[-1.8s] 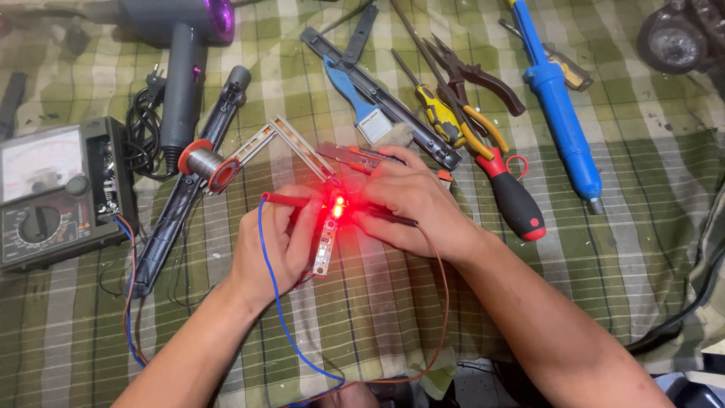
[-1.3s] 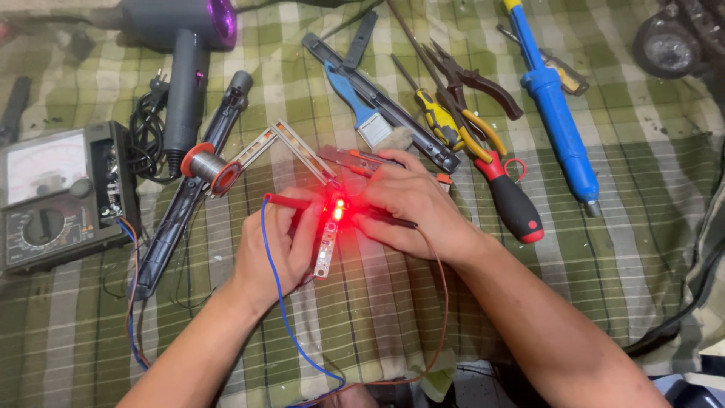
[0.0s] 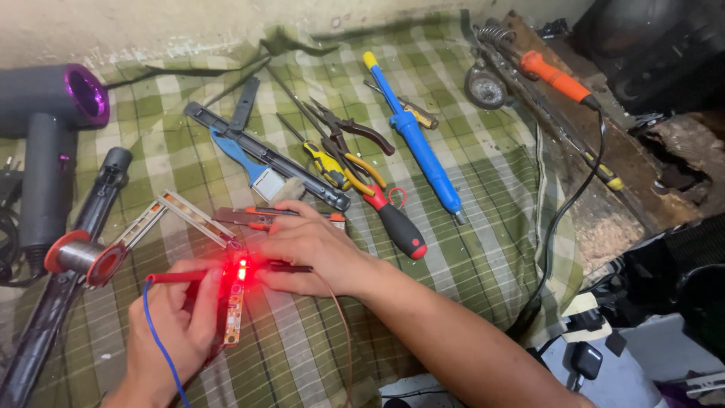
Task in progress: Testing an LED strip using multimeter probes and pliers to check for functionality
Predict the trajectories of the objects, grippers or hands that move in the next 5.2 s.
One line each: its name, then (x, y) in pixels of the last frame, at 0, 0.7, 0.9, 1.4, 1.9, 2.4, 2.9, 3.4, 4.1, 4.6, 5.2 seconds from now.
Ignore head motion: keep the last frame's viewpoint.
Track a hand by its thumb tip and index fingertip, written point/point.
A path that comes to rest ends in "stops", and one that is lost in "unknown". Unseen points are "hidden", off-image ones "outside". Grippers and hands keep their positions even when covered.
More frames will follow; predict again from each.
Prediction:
left hand: (213, 276)/(222, 272) (214, 276)/(220, 271) (213, 275)/(220, 271) (214, 274)/(222, 270) (211, 270)/(223, 265) (217, 263)/(226, 255) stops
right hand: (258, 276)/(259, 265) (257, 276)/(253, 260) (258, 276)/(250, 258) (258, 275)/(244, 256) (259, 276)/(242, 254) (257, 275)/(255, 267) (255, 276)/(260, 270) (256, 273)/(256, 268) (255, 274)/(255, 268) (256, 273)/(254, 266) (254, 276)/(263, 269)

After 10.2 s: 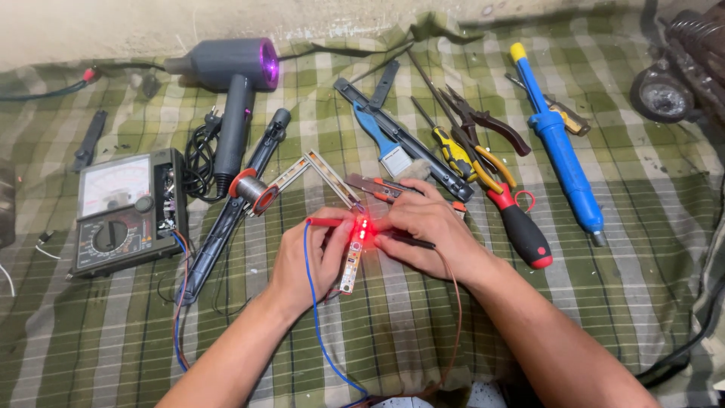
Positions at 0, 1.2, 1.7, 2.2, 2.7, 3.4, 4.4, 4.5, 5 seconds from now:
black multimeter probe: (411, 239) (392, 223) (394, 222) (398, 220) stops
right hand: (377, 240)/(378, 235) (374, 227)/(367, 215) (373, 229)/(367, 220) (376, 230)/(374, 224) (375, 229)/(373, 225) (377, 230)/(373, 225) (380, 230)/(379, 223) (380, 231)/(378, 224) (377, 230)/(373, 225)

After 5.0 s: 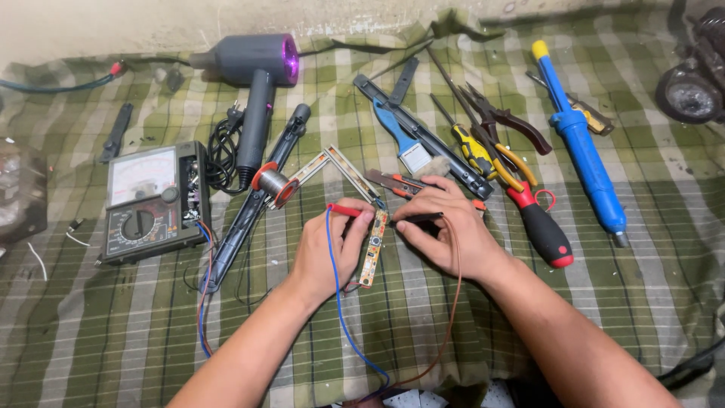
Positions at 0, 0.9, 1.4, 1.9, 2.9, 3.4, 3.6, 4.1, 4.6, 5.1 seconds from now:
left hand: (368, 212)/(375, 208) (367, 213)/(374, 208) (369, 215)/(375, 208) (369, 219)/(375, 214) (375, 231)/(377, 223) (374, 220)/(374, 220) stops
right hand: (398, 225)/(394, 221) (399, 227)/(399, 220) (398, 225)/(396, 222) (399, 228)/(400, 225) (397, 216)/(406, 208) (392, 222)/(395, 213) (398, 229)/(402, 223) stops

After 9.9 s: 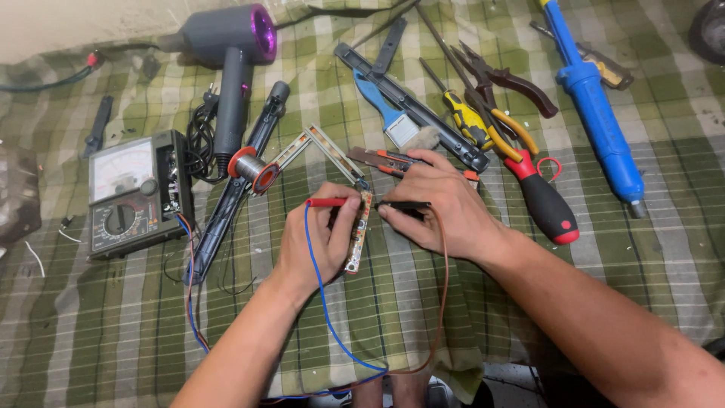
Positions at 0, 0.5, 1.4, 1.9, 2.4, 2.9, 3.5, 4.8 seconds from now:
right hand: (384, 208)/(387, 205) (383, 210)/(386, 205) (384, 209)/(390, 206) (384, 208)/(388, 204) (383, 209)/(385, 204) (375, 203)/(373, 194) (379, 203)/(378, 197) (383, 205)/(385, 204)

